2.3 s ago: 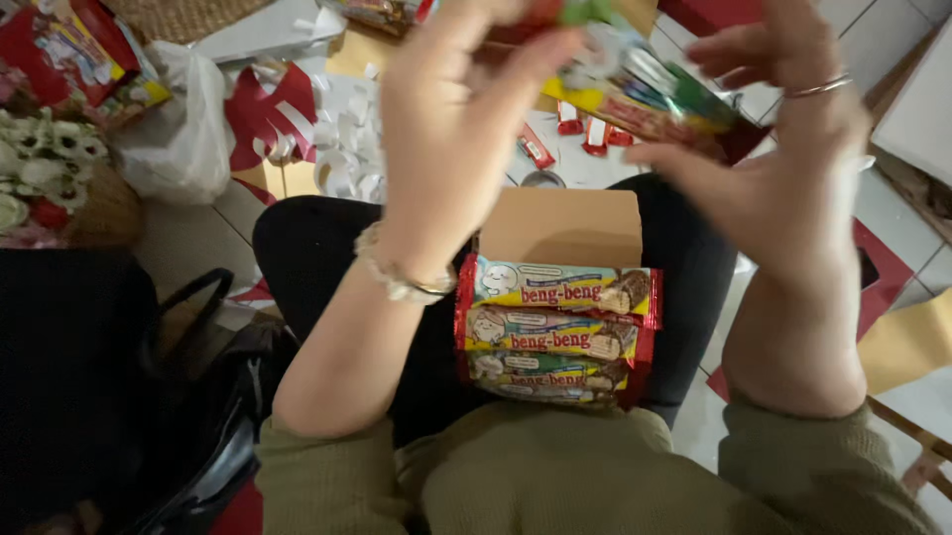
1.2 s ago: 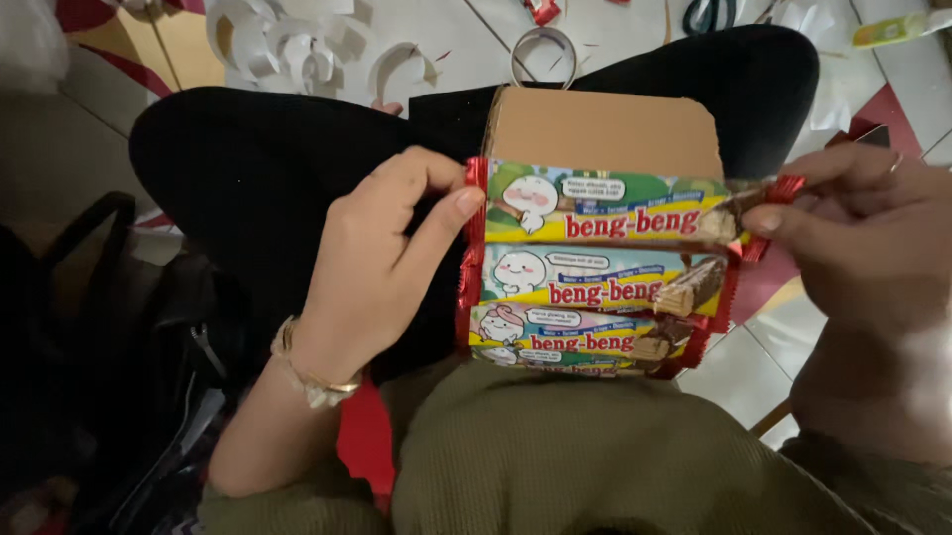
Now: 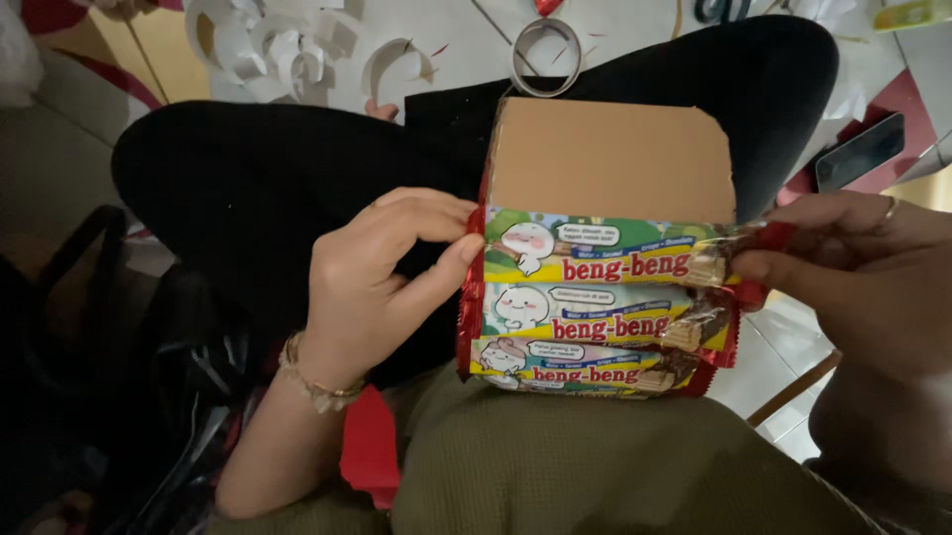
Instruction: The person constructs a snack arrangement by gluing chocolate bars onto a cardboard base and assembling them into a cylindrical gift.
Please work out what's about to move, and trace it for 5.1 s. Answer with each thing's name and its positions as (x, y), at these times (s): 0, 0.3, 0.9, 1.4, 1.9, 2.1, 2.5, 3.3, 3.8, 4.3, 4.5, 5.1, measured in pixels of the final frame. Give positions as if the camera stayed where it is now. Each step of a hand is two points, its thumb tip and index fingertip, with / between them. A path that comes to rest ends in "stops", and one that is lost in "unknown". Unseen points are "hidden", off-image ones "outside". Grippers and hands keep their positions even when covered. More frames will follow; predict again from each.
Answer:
cardboard cylinder covered with chocolate bars: (607, 245) (608, 241) (599, 247) (624, 246) (611, 251) (610, 252) (608, 256) (615, 305) (592, 309) (632, 314) (643, 350) (636, 315)
green beng-beng bar: (617, 253) (615, 254) (612, 256) (615, 266) (609, 278) (609, 272) (599, 258) (627, 262) (602, 330) (645, 309) (656, 348) (651, 346)
light blue beng-beng bar: outside outside outside outside outside outside outside outside outside (715, 200) (708, 260) (680, 276)
left hand: (475, 247)/(468, 251) (478, 243)/(471, 247) (475, 241)/(464, 259) (590, 315)/(513, 108) (641, 369)/(659, 271) (643, 357)/(667, 272) (698, 354)/(753, 263) (514, 189)/(439, 75) (469, 199)/(519, 160) (540, 199)/(566, 171) (521, 230)/(551, 228) (531, 265)/(528, 268)
right hand: (746, 270)/(774, 233) (738, 278)/(750, 224) (746, 274)/(758, 226) (731, 291)/(728, 246) (716, 306)/(737, 258) (718, 293)/(732, 253) (710, 230)/(728, 153) outside outside (842, 179)/(839, 132) (805, 208)/(785, 163) (763, 285)/(740, 205)

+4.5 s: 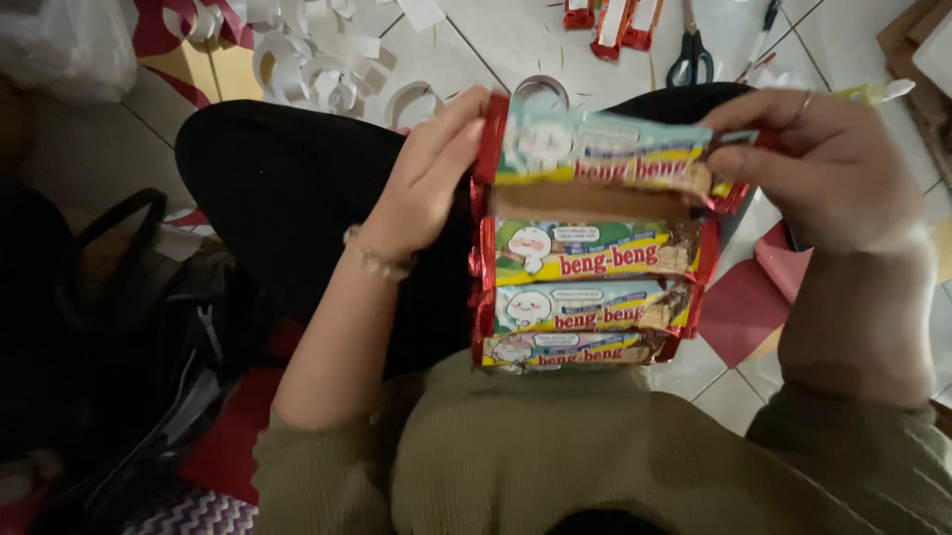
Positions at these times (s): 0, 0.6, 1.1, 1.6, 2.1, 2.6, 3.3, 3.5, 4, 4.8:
cardboard cylinder covered with chocolate bars: (588, 259) (584, 237) (581, 213) (578, 207) stops
green beng-beng bar: (595, 250) (593, 253) (588, 243) (585, 242) (584, 249) (577, 244) (579, 247) (577, 249) (574, 246) (583, 245)
light blue beng-beng bar: (622, 152) (624, 150) (599, 111) (595, 108) (582, 115) (567, 110) (591, 116) (588, 117) (564, 118) (558, 110)
left hand: (486, 131)/(514, 151) (494, 167)/(496, 186) (490, 159)/(499, 171) (490, 169)/(479, 199) (488, 178)/(486, 200) (476, 171)/(465, 196) (481, 173)/(467, 201) (478, 173)/(482, 197) (471, 171)/(464, 201) (477, 169)/(479, 191)
right hand: (725, 168)/(709, 137) (696, 231)/(677, 172) (695, 212)/(680, 162) (685, 216)/(672, 170) (688, 228)/(671, 179) (684, 227)/(661, 177) (675, 235)/(669, 177) (672, 231)/(684, 178) (679, 231)/(694, 181) (689, 230)/(705, 180)

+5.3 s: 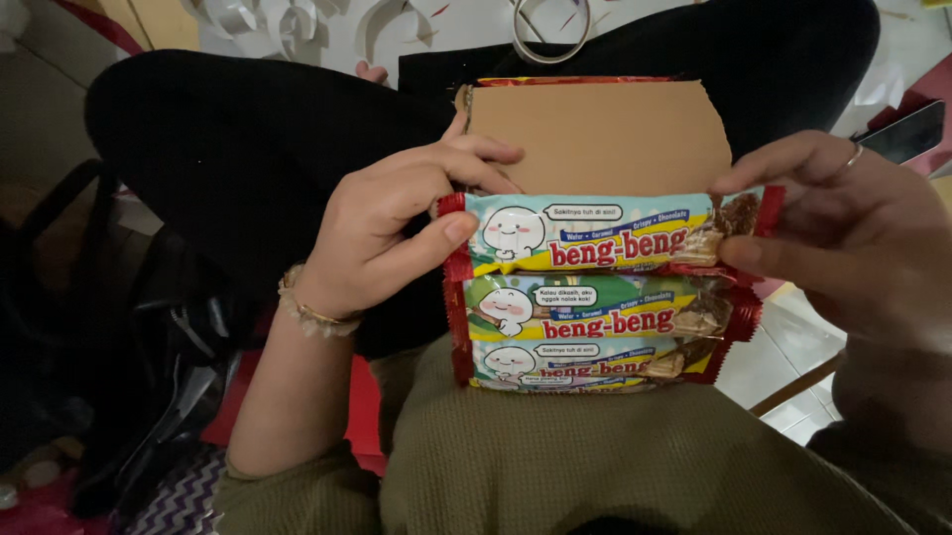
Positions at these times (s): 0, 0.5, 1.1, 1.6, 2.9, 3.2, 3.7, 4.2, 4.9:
cardboard cylinder covered with chocolate bars: (595, 235) (588, 228) (575, 223) (590, 224) outside outside outside outside outside
green beng-beng bar: (601, 308) (593, 300) (605, 275) (604, 276) outside outside outside outside outside
light blue beng-beng bar: (610, 233) (597, 218) (591, 198) (596, 198) outside outside outside outside outside
blue and yellow beng-beng bar: hidden hidden hidden hidden outside outside outside outside (786, 37)
left hand: (468, 226)/(472, 239) (477, 229)/(464, 240) (622, 326)/(662, 199) (458, 260)/(499, 207) outside outside outside outside (592, 11)/outside
right hand: (733, 256)/(728, 195) (731, 231)/(744, 166) (718, 197)/(731, 154) (756, 177)/(710, 167) outside outside outside outside (786, 68)/(701, 10)

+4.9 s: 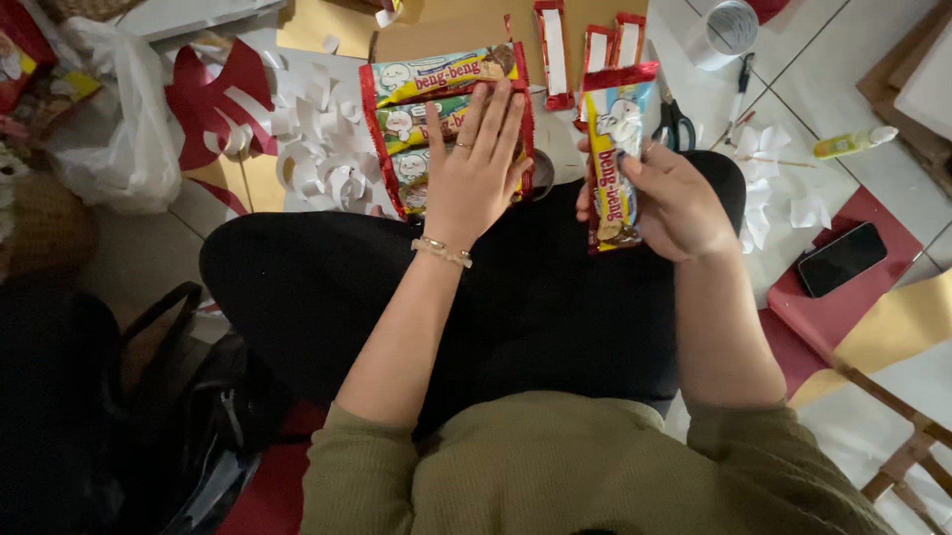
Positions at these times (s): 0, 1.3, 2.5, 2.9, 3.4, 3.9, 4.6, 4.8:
blue and yellow beng-beng bar: (616, 156) (558, 33) (557, 51) stops
blue and yellow beng-beng bar: (553, 53) (553, 53) (553, 53) (528, 50) (538, 81) stops
pastel pink beng-beng bar: (628, 45) (628, 45) (628, 45) (628, 45) (630, 40) (632, 35) (601, 250) (577, 269)
white tape backing strip: (628, 45) (628, 45) (628, 45) (628, 45) hidden hidden (594, 261) (579, 275)
left hand: (535, 162)/(524, 105) (527, 266)/(534, 250) (529, 273)/(536, 257) (528, 275)/(534, 259) (526, 274)/(533, 260) (533, 258)/(541, 241) (570, 257)/(588, 234) (559, 257)/(566, 246)
right hand: (630, 173)/(586, 152) (573, 16)/(585, 41) (620, 57)/(625, 71) (550, 72)/(558, 71) (635, 31)/(632, 31) (646, 63)/(648, 45) (598, 286)/(601, 244) (593, 291)/(587, 243)

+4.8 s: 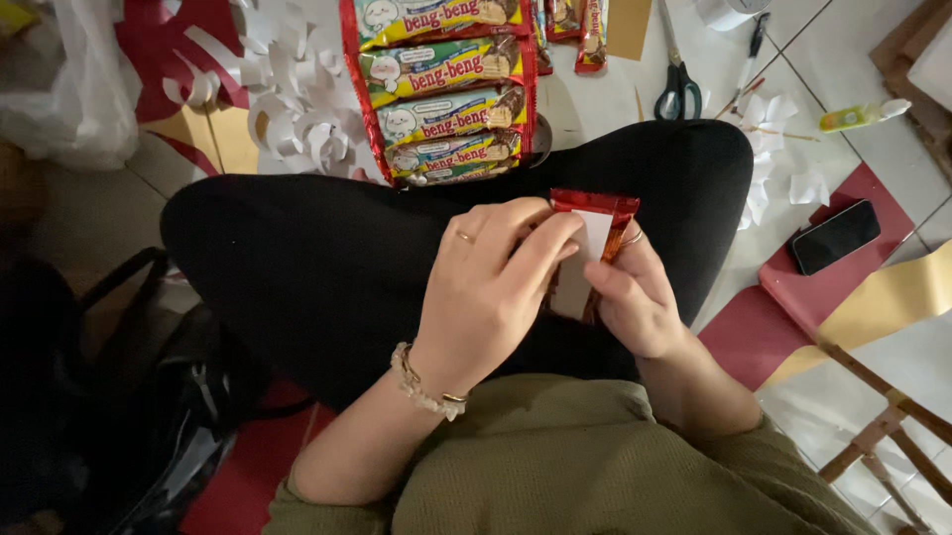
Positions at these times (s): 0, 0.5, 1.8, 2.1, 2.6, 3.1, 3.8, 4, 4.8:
pastel pink beng-beng bar: (586, 253) (576, 257) (590, 284) (593, 283) (624, 223) (630, 131) outside outside outside
white tape backing strip: (582, 256) (580, 262) (574, 277) (572, 277) (582, 271) (544, 266) (508, 261) stops
left hand: (569, 241)/(579, 228) (552, 247)/(566, 265) (569, 259)/(571, 264) (568, 248)/(573, 264) (579, 312)/(571, 317) (557, 241)/(556, 229) outside outside outside
right hand: (596, 274)/(593, 222) (608, 242)/(581, 267) (608, 269)/(567, 292) (607, 260)/(564, 281) (660, 192)/(609, 224) (785, 89)/(731, 65) outside outside outside

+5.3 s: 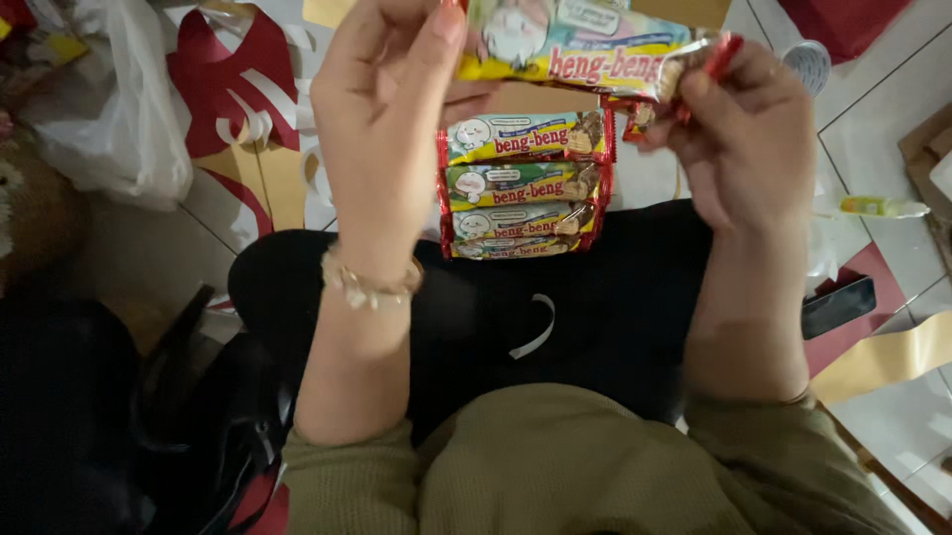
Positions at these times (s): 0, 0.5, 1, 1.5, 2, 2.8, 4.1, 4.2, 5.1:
pastel pink beng-beng bar: (588, 52) (520, 69) (527, 90) (528, 97) (527, 100) (525, 100) (529, 116) (528, 112) (525, 106)
left hand: (455, 36)/(459, 28) (428, 59)/(423, 72) (442, 73)/(433, 83) (443, 70)/(425, 83) (443, 79)/(427, 91) (436, 82)/(419, 98) (442, 95)/(420, 106) (442, 94)/(419, 106) (451, 96)/(435, 106)
right hand: (689, 94)/(685, 80) (605, 88)/(602, 87) (616, 109)/(619, 99) (619, 124)/(615, 108) (612, 125)/(605, 103) (612, 122)/(618, 87) (613, 144)/(618, 117) (613, 141)/(619, 115) (606, 120)/(624, 99)

